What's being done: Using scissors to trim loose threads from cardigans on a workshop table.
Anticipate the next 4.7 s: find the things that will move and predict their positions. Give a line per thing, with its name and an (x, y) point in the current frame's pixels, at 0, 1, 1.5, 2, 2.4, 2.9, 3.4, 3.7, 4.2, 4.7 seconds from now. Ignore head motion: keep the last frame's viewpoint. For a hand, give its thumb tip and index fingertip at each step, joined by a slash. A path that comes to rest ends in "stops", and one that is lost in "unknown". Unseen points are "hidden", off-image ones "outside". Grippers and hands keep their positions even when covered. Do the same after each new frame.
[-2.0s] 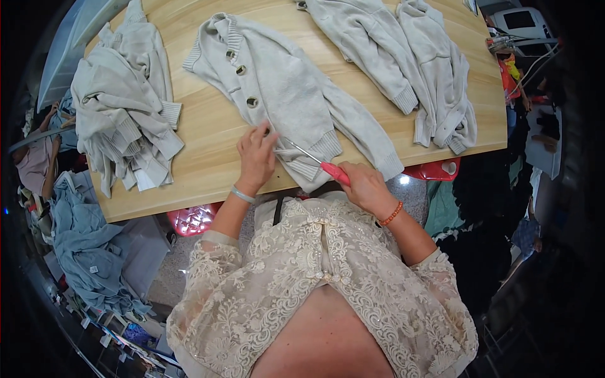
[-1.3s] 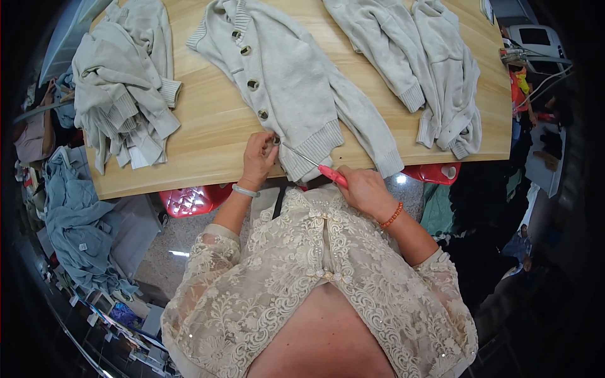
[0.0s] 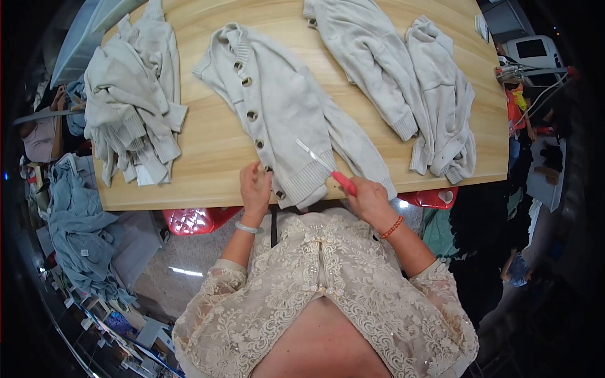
red-handled long-nozzle lighter tool: (339, 179) (374, 121) (288, 178) (350, 68) (337, 72) (318, 105) (292, 142) (327, 151) (347, 142) (320, 143)
light grey buttoned cardigan: (288, 115) (315, 70) (263, 83) (251, 96) (259, 94) (245, 88) (230, 136) (207, 127) (219, 137) (245, 132)
left hand: (268, 172)/(257, 161) (290, 28)/(294, 25) (188, 94)/(192, 89) (238, 37)/(225, 23) (266, 38)/(260, 30) (221, 82)/(220, 79) (121, 135)/(120, 131) (154, 104)/(151, 99) (246, 128)/(223, 106) (290, 133)/(283, 100)
right hand: (344, 191)/(352, 189) (355, 140)/(365, 132) (297, 192)/(304, 183) (343, 85)/(351, 80) (335, 87)/(341, 82) (302, 131)/(307, 117) (298, 168)/(298, 154) (324, 176)/(332, 174) (349, 157)/(354, 145) (328, 155)/(330, 143)

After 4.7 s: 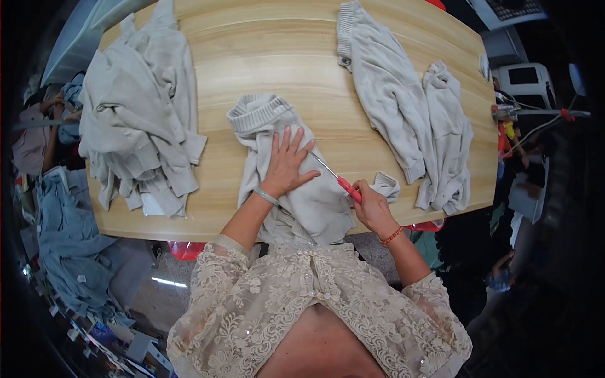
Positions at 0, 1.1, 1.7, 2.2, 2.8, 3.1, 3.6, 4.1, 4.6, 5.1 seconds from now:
red-handled long-nozzle lighter tool: (346, 186) (346, 180) (366, 197) (356, 205) (371, 231) (369, 241) (362, 211) (349, 168) (344, 133) (323, 148)
light grey buttoned cardigan: (295, 184) (287, 149) (287, 149) (287, 149) (287, 149) (287, 149) (287, 149) (287, 149) (287, 149) (263, 132)
left hand: (317, 174)/(312, 141) (307, 141)/(308, 111) (318, 172)/(325, 151) (322, 198)/(330, 181) (325, 190)/(331, 170) (332, 205)/(339, 185) (330, 204)/(335, 187) (298, 118)/(292, 93) (292, 114)/(260, 91) (247, 92)/(224, 70)
right hand: (353, 198)/(355, 187) (350, 193)/(358, 188) (368, 207)/(372, 197) (361, 221)/(366, 215) (376, 244)/(380, 239) (373, 250)/(377, 246) (367, 226)/(370, 219) (350, 179)/(355, 173) (340, 143)/(342, 136) (315, 159)/(315, 160)

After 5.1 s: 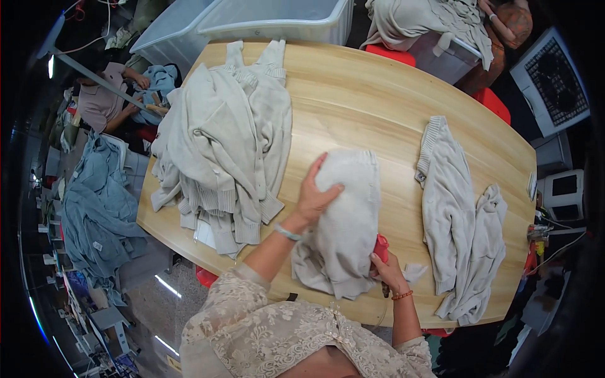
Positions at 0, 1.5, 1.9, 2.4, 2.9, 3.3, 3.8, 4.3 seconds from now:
red-handled long-nozzle lighter tool: (381, 247) (337, 303) (431, 304) (412, 318) (413, 285) (448, 305) (417, 316) (410, 308)
light grey buttoned cardigan: (342, 222) (342, 173) stops
light grey buttoned cardigan: (448, 198) (408, 232) (409, 246) (413, 234) (408, 229) (419, 239) (405, 237) (403, 229)
left hand: (342, 184)/(327, 153) (375, 196)/(370, 178) (399, 150)/(394, 146) (415, 242)/(429, 231) (419, 207)/(414, 204) (427, 259)/(423, 262) (376, 285)/(373, 274) (396, 239)/(401, 216)
right hand: (371, 254)/(370, 254) (337, 319)/(344, 309) (415, 316)/(409, 310) (417, 323)/(421, 324) (407, 299)/(417, 295) (428, 313)/(423, 321) (420, 327)/(423, 327) (410, 314)/(422, 304)

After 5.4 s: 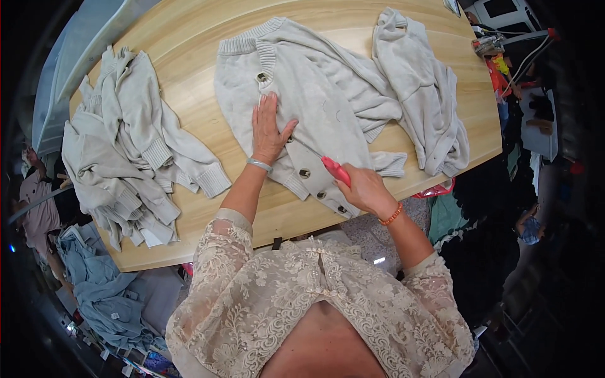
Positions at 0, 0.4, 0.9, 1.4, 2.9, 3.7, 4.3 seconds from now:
red-handled long-nozzle lighter tool: (332, 167) (342, 179) (335, 182) (349, 204) (373, 236) (364, 238) (371, 221)
light grey buttoned cardigan: (302, 109) (302, 109) (302, 109) (302, 109) (307, 117) (304, 119) (305, 123)
left hand: (294, 123)/(274, 95) (299, 152)/(295, 131) (292, 145)/(284, 130) (308, 174)/(303, 165) (336, 209)/(336, 205) (320, 199)/(321, 196) (316, 195)/(315, 186)
right hand: (336, 181)/(344, 175) (348, 188)/(351, 179) (341, 196)/(347, 188) (358, 221)/(361, 214) (379, 249)/(383, 244) (372, 246)/(377, 242) (376, 230)/(377, 214)

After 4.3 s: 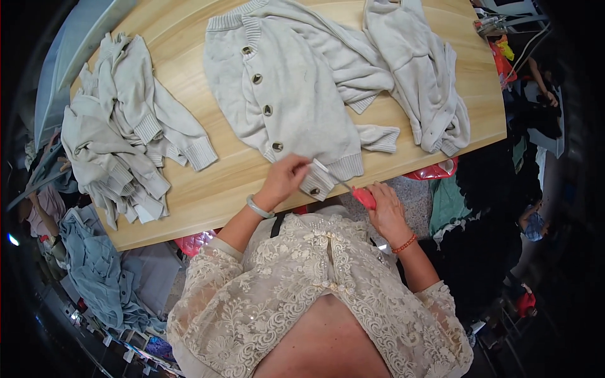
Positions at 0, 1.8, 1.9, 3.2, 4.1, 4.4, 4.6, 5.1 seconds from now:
red-handled long-nozzle lighter tool: (362, 197) (377, 115) (376, 117) (382, 170) (375, 127) (349, 65) (364, 81) (376, 116)
light grey buttoned cardigan: (293, 94) (269, 100) (269, 99) (284, 113) (283, 100) stops
left hand: (303, 167)/(302, 158) (224, 32)/(225, 21) (239, 40)/(241, 29) (314, 41)/(309, 24) (338, 67)/(326, 38) (340, 69)/(331, 40) (339, 68)/(331, 39) unknown
right hand: (367, 207)/(368, 189) (373, 133)/(376, 128) (371, 135)/(375, 130) (381, 182)/(388, 177) (382, 144)/(386, 132) (357, 84)/(364, 79) (367, 96)/(376, 93) (379, 130)/(386, 126)

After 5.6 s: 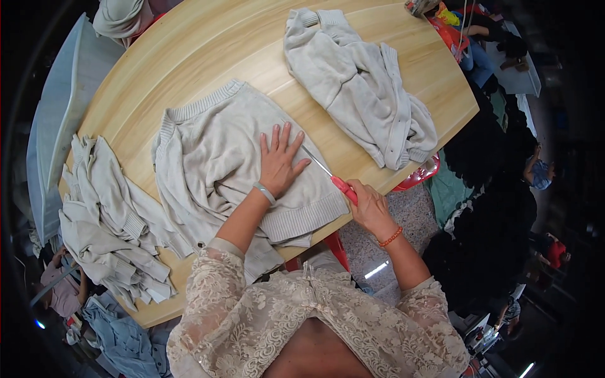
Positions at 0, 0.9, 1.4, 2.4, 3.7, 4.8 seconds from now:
red-handled long-nozzle lighter tool: (341, 185) (345, 182) (364, 224) (370, 240) (375, 220) (119, 214)
light grey buttoned cardigan: (241, 165) (241, 165) (241, 165) (241, 165) (241, 165) (111, 227)
left hand: (308, 160)/(301, 132) (308, 157)/(304, 131) (329, 198)/(332, 175) (331, 215)/(337, 197) (325, 213)/(329, 194) (94, 243)/(87, 233)
right hand: (349, 195)/(351, 183) (351, 196)/(355, 187) (368, 236)/(373, 227) (375, 251)/(380, 246) (375, 229)/(381, 225) (128, 242)/(136, 230)

